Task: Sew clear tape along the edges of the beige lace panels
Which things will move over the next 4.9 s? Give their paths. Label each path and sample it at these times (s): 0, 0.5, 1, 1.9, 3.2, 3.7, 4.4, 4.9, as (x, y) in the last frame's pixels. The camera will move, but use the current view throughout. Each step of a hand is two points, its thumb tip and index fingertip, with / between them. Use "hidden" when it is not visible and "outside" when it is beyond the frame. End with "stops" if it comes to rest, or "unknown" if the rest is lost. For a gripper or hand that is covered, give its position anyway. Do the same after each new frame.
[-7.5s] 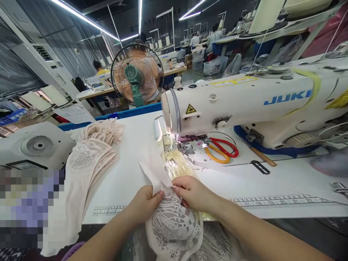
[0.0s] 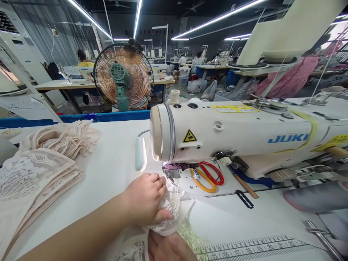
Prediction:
beige lace bra panel: (160, 221) (162, 218) (143, 242) (144, 245) (138, 211) (136, 208) (139, 217) (131, 211)
left hand: (172, 219)/(166, 189) (167, 214)/(164, 181) (149, 223)/(153, 229) (165, 217)/(169, 206) (161, 184)/(166, 184) (161, 176)/(164, 177) (161, 202)/(158, 195) (150, 179)/(143, 187)

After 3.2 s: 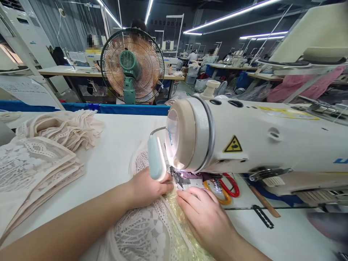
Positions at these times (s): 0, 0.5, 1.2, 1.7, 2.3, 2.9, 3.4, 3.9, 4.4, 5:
beige lace bra panel: (142, 217) (141, 214) (144, 226) (136, 220) (158, 226) (163, 228) (164, 227) (166, 228) (168, 228) (169, 226)
left hand: (169, 189)/(174, 189) (171, 180)/(172, 182) (168, 211)/(166, 202) (160, 185)/(151, 193) (152, 201)/(163, 188) (167, 200)/(165, 196) (178, 222)/(176, 190) (182, 224)/(173, 200) (176, 231)/(173, 196) (178, 243)/(171, 201)
right hand: (190, 208)/(175, 201) (188, 208)/(177, 205) (189, 212)/(183, 209) outside/(171, 229) (187, 232)/(182, 219) (183, 218)/(174, 193) (184, 220)/(174, 196) (184, 221)/(176, 195) (183, 227)/(172, 204) (186, 226)/(175, 201)

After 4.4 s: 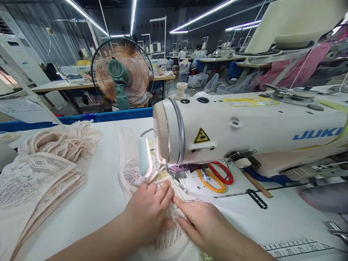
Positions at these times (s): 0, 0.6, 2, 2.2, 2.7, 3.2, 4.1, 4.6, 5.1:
beige lace bra panel: (169, 221) (169, 219) (169, 218) (169, 221) (169, 222) (169, 220) (164, 205) (158, 197) (154, 187)
left hand: (176, 223)/(171, 192) (179, 234)/(170, 196) (181, 215)/(174, 183) (183, 211)/(174, 182) (183, 211)/(173, 180) (183, 208)/(172, 179) (161, 211)/(163, 184) (150, 225)/(151, 179) (145, 208)/(147, 168)
right hand: (182, 218)/(171, 199) (185, 218)/(173, 196) (186, 206)/(175, 191) (186, 203)/(175, 190) (185, 202)/(175, 191) (184, 201)/(175, 189) (186, 209)/(176, 199) (185, 212)/(177, 202) (182, 207)/(174, 187)

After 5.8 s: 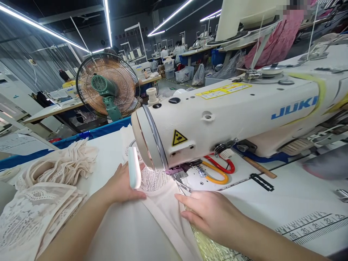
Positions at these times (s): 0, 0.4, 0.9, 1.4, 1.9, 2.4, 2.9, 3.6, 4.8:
beige lace bra panel: (157, 188) (156, 187) (158, 182) (155, 181) (155, 179) (156, 182) (153, 180) (155, 174) (157, 175)
left hand: (145, 195)/(145, 165) (145, 186)/(143, 161) (173, 216)/(170, 189) (181, 223)/(172, 190) (166, 191)/(168, 185) (178, 207)/(174, 189) (189, 213)/(174, 187) (183, 216)/(175, 186) (192, 241)/(190, 229)
right hand: (185, 212)/(177, 200) (185, 215)/(181, 210) (185, 216)/(198, 220) (189, 219)/(194, 223) (198, 213)/(199, 220) (196, 224)/(204, 227) (195, 228)/(207, 228) (198, 227)/(211, 225) (214, 236)/(206, 232)

